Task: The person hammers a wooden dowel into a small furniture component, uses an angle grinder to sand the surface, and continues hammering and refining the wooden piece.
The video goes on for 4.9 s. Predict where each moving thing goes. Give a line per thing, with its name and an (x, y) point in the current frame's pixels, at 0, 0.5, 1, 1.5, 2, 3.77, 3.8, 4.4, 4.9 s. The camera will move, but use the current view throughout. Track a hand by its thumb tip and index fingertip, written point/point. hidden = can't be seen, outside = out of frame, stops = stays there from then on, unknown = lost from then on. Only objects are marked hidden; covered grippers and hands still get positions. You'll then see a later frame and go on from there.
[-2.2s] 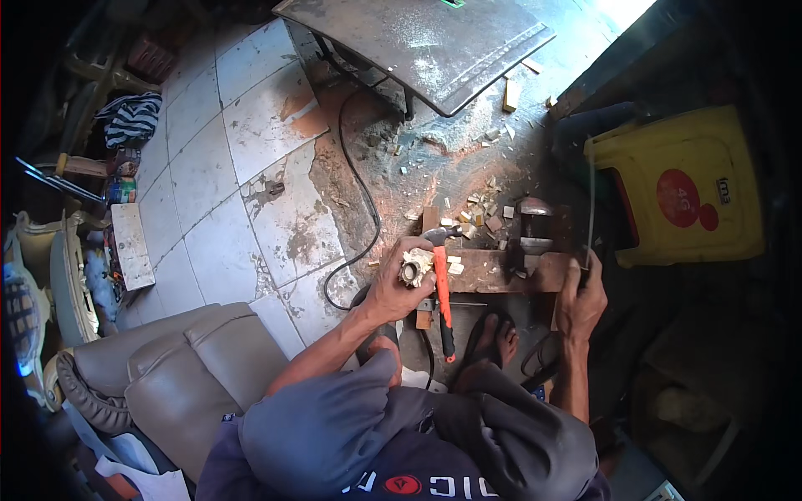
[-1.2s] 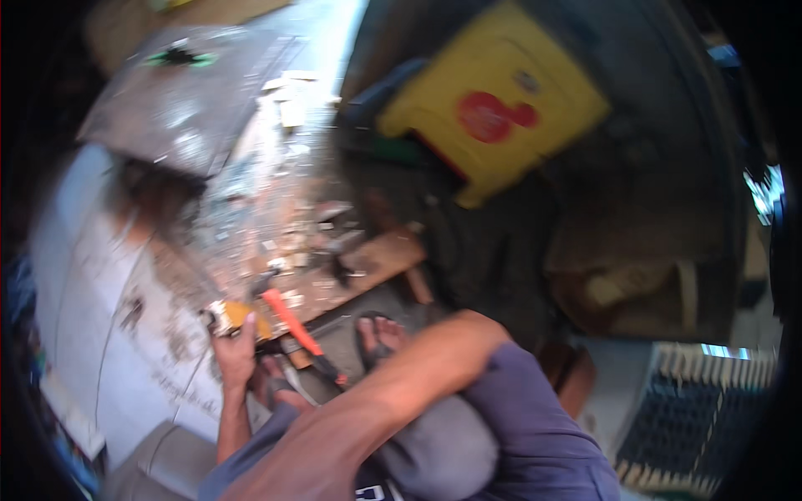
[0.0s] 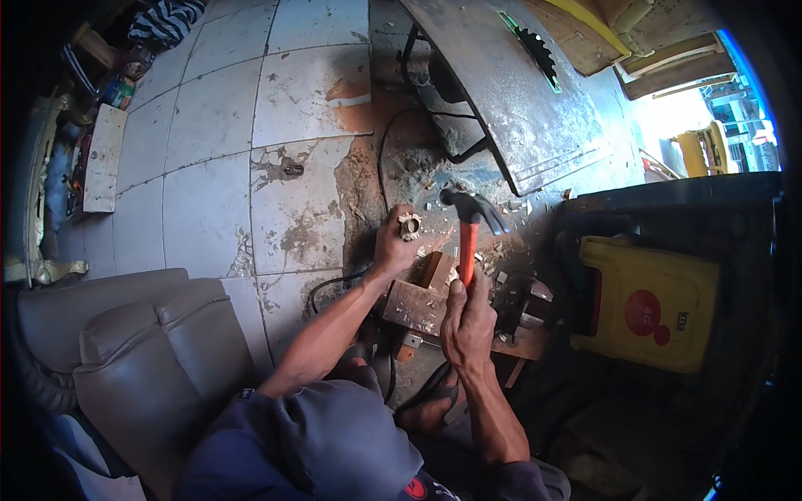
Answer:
claw hammer with orange handle: (467, 254) (442, 266) (499, 277) (441, 270) (443, 271) (451, 273) (466, 277) (478, 289) (471, 287)
right hand: (455, 284)/(468, 268) (436, 288)/(447, 284) (465, 292)/(481, 281) (439, 290)/(448, 288) (439, 292)/(450, 285) (438, 298)/(447, 297) (441, 297)/(451, 294) (445, 288)/(457, 287) (446, 302)/(453, 304)

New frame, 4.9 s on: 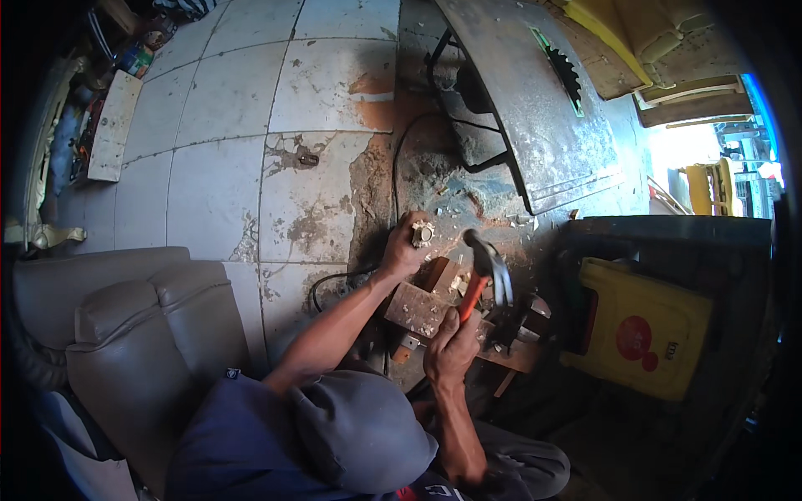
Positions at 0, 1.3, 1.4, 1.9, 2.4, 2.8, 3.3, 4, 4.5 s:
yellow wooden handle with metal ferrule: (422, 235) (422, 234) (423, 233) (426, 233) (424, 229) (422, 233) (425, 230) (424, 240) (430, 268)
claw hammer with orange handle: (472, 294) (455, 275) (460, 300) (478, 294) (480, 266) (444, 260) (450, 283) (476, 285) (483, 296)
left hand: (434, 242)/(426, 220) (432, 236)/(427, 216) (432, 244)/(426, 224) (434, 240)/(428, 219) (433, 231)/(427, 209) (436, 241)/(430, 220) (437, 244)/(428, 221) (442, 246)/(440, 224) (439, 276)/(450, 254)
right hand: (446, 307)/(452, 310) (440, 294)/(450, 294) (436, 307)/(446, 305) (454, 299)/(464, 292) (456, 279)/(462, 283) (442, 281)/(453, 288) (441, 298)/(450, 300) (460, 307)/(461, 309) (466, 319)/(466, 319)

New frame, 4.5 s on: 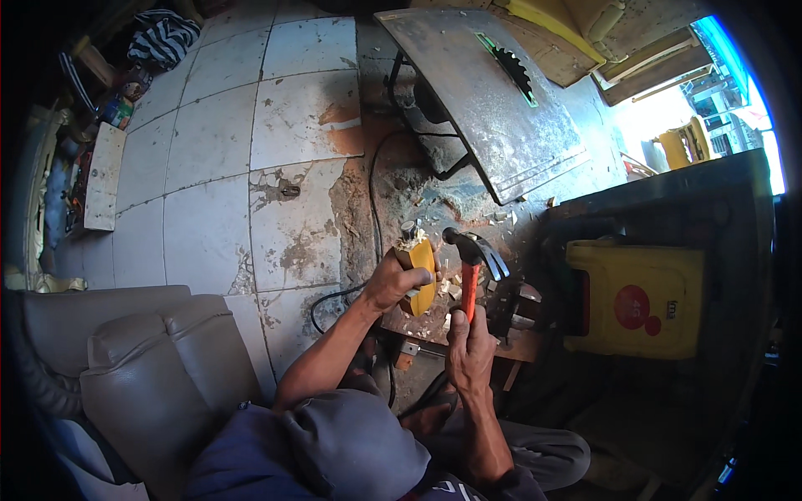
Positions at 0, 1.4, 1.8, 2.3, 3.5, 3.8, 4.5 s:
yellow wooden handle with metal ferrule: (417, 272) (418, 321) (411, 311) (404, 265) (408, 252) (408, 244) (414, 242)
claw hammer with orange handle: (470, 289) (461, 291) (448, 282) (446, 288) (470, 290) (445, 271) (455, 273)
left hand: (426, 278)/(434, 256) (421, 326)/(453, 297) (420, 307)/(438, 278) (419, 270)/(413, 251) (423, 259)/(417, 241) (426, 254)/(419, 236) (429, 252)/(410, 224)
right hand: (457, 312)/(459, 313) (482, 315)/(488, 296) (427, 305)/(450, 290) (439, 324)/(445, 309) (457, 316)/(460, 313) (438, 302)/(448, 298) (450, 303)/(456, 292)

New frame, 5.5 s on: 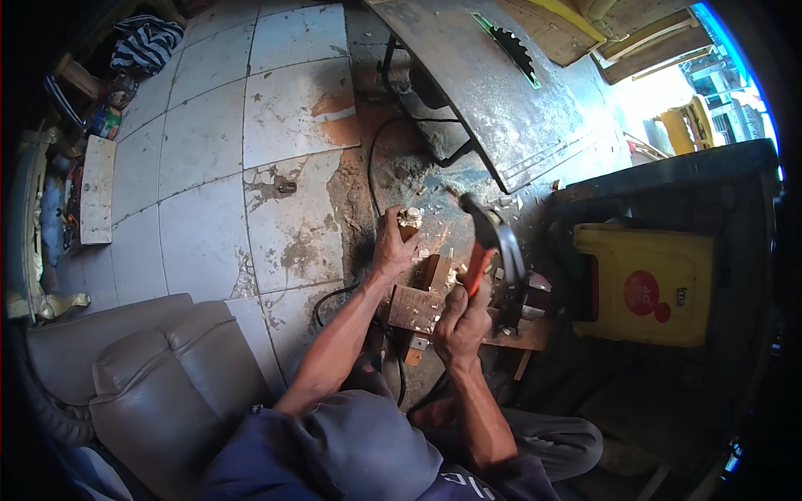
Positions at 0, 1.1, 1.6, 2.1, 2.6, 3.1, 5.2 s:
yellow wooden handle with metal ferrule: (409, 225) (424, 236) (432, 235) (423, 244) (414, 255) (415, 244) (474, 350)
claw hammer with orange handle: (476, 271) (480, 250) (531, 287) (472, 265) (484, 280) (476, 276) (486, 291)
left hand: (423, 234)/(402, 208) (432, 245)/(427, 223) (438, 245)/(431, 224) (434, 254)/(428, 232) (422, 258)/(422, 239) (428, 248)/(420, 232) (498, 350)/(487, 331)
right hand: (459, 287)/(463, 275) (468, 279)/(469, 275) (505, 298)/(503, 287) (470, 291)/(471, 290) (462, 296)/(459, 303) (468, 298)/(466, 308) (562, 366)/(562, 360)

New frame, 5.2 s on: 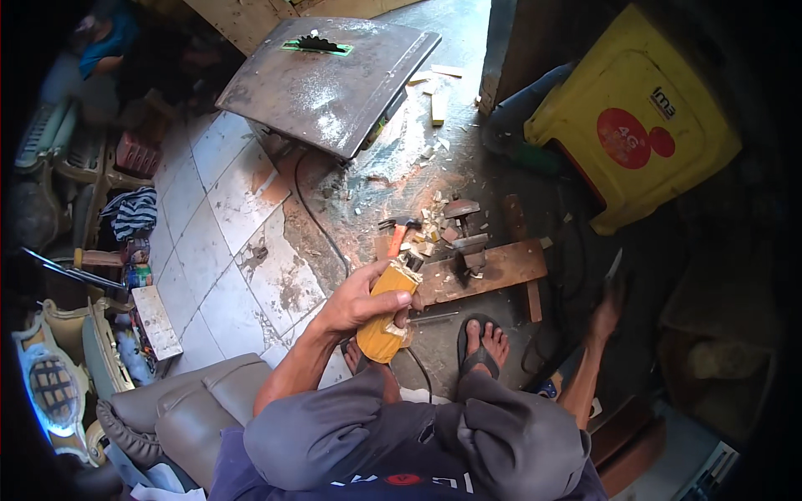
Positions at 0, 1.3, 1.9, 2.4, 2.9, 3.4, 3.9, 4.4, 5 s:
yellow wooden handle with metal ferrule: (390, 309) (389, 316) (399, 308) (393, 292) (396, 289) (402, 288) (404, 282) (387, 269) (377, 264)
small carving knife: (612, 272) (426, 288) (426, 286) (422, 276) (424, 274) (417, 281) (418, 272) (418, 264) (407, 268)
left hand: (407, 300)/(414, 285) (422, 317)/(408, 277) (423, 314)/(402, 267) (415, 296)/(392, 268) (420, 299)/(391, 274) (422, 306)/(393, 274) (399, 299)/(391, 251) (385, 286)/(378, 249) (393, 283)/(372, 240)
right hand: (608, 280)/(609, 273) (431, 297)/(441, 299) (429, 297)/(438, 295) (431, 292)/(436, 287) (431, 288)/(441, 288) (423, 297)/(427, 298) (421, 284)/(431, 287) (421, 283)/(432, 286) (412, 279)/(423, 282)

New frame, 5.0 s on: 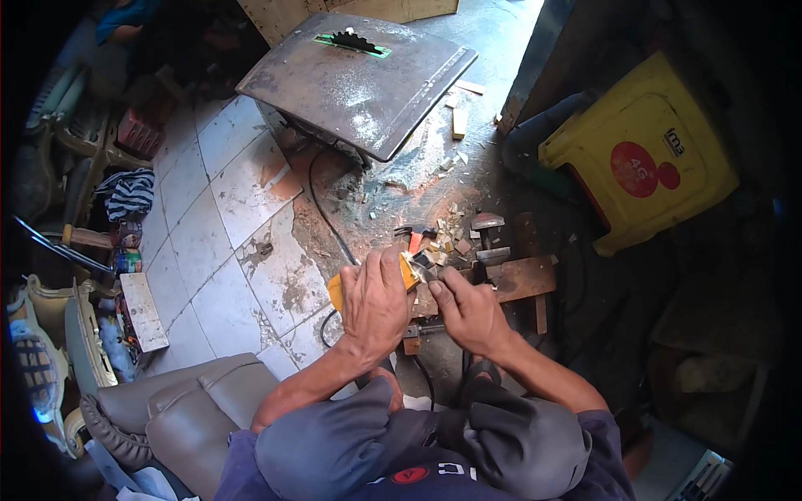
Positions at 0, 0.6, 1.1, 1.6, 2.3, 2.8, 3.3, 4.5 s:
yellow wooden handle with metal ferrule: (396, 273) (393, 285) (392, 300) (394, 292) (395, 296) (385, 311) (388, 320) (391, 315)
small carving knife: (427, 278) (419, 300) (417, 309) (421, 283) (420, 304) (412, 304) (416, 297) (421, 293)
left hand: (408, 292)/(394, 248) (419, 309)/(399, 259) (423, 320)/(408, 275) (424, 296)/(419, 281) (426, 311)/(408, 281) (416, 311)/(408, 281) (417, 305)/(406, 297) (420, 296)/(399, 273)
right hand: (433, 288)/(441, 291) (432, 312)/(420, 283) (432, 321)/(418, 300) (435, 303)/(428, 281) (431, 314)/(428, 300) (425, 316)/(419, 302) (426, 315)/(421, 296) (431, 307)/(429, 283)

